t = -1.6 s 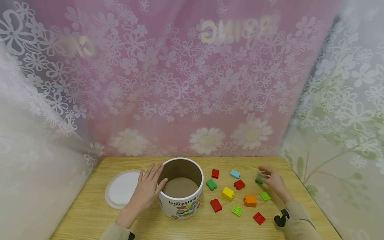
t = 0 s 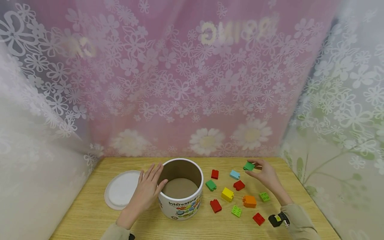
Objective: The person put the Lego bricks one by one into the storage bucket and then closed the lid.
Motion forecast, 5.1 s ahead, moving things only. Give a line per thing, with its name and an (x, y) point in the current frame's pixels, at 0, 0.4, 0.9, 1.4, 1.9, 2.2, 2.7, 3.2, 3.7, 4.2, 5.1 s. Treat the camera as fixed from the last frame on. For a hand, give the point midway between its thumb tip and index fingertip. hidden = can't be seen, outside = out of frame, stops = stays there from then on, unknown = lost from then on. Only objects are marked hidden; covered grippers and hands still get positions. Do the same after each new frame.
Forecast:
dark green Lego brick: (249, 167) (241, 164) (226, 162) (209, 162) (194, 164) (188, 166) (182, 167) (188, 192) stops
right hand: (250, 165) (242, 164) (226, 161) (210, 161) (195, 164) (189, 166) (184, 167) (184, 165) (190, 160) (203, 158) (245, 164)

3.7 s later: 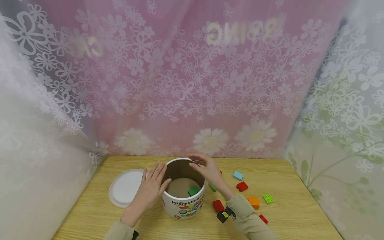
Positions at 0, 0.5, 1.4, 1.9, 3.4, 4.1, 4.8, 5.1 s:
lime green Lego brick: (268, 199) (268, 199) (268, 199) (268, 199) (267, 193) (260, 185) (247, 178) (238, 173)
right hand: (194, 160) (207, 158) (249, 165) (264, 181) (267, 192) (261, 185) (248, 177) (240, 172)

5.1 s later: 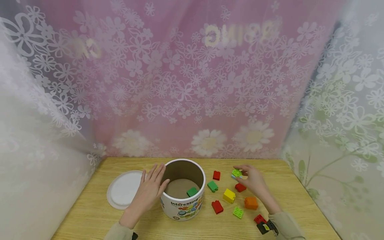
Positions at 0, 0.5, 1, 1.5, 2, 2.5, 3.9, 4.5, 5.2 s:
lime green Lego brick: (236, 173) (220, 168) (205, 166) (191, 168) (184, 172) (184, 185) hidden hidden hidden
right hand: (238, 172) (222, 167) (206, 166) (193, 168) (186, 172) (186, 170) (226, 163) (247, 181) (254, 202)

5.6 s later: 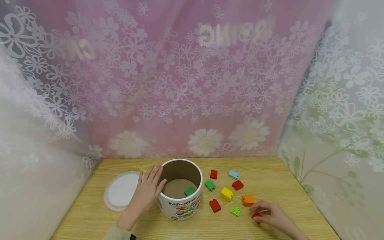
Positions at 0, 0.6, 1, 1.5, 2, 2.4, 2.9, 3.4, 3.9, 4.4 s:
red Lego brick: (257, 217) (259, 218) (255, 212) (252, 198) (242, 188) (238, 180) (227, 172) (214, 165) (201, 162) (189, 164)
right hand: (255, 212) (259, 219) (255, 211) (251, 196) (242, 187) (238, 180) (228, 172) (216, 165) (202, 162) (189, 164)

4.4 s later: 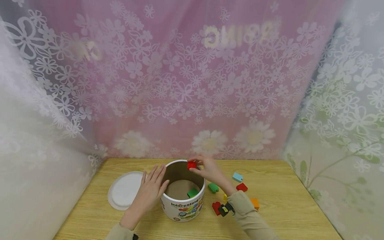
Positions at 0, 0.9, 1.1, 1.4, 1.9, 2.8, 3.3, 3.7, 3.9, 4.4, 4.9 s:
red Lego brick: (191, 165) (185, 171) (190, 188) stops
orange Lego brick: (255, 203) (255, 203) (255, 203) (255, 203) (255, 203) (255, 203) (255, 203) (255, 203) (252, 203) (251, 193) (249, 185)
right hand: (193, 166) (186, 170) (187, 168) (193, 163) (210, 160) (241, 172) (250, 188) (250, 201) (250, 202) (250, 191) (247, 183)

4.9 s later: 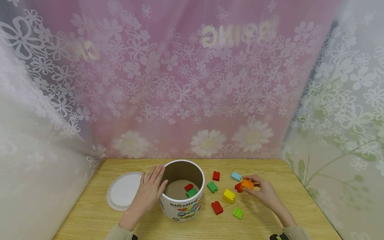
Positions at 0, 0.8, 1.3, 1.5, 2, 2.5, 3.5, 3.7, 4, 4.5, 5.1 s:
orange Lego brick: (248, 184) (236, 173) (224, 169) (218, 167) (199, 165) (186, 168) (179, 177) (178, 196) stops
right hand: (246, 182) (235, 172) (223, 168) (217, 167) (199, 165) (186, 168) (180, 171) (180, 168) (185, 165) (199, 158) (225, 159)

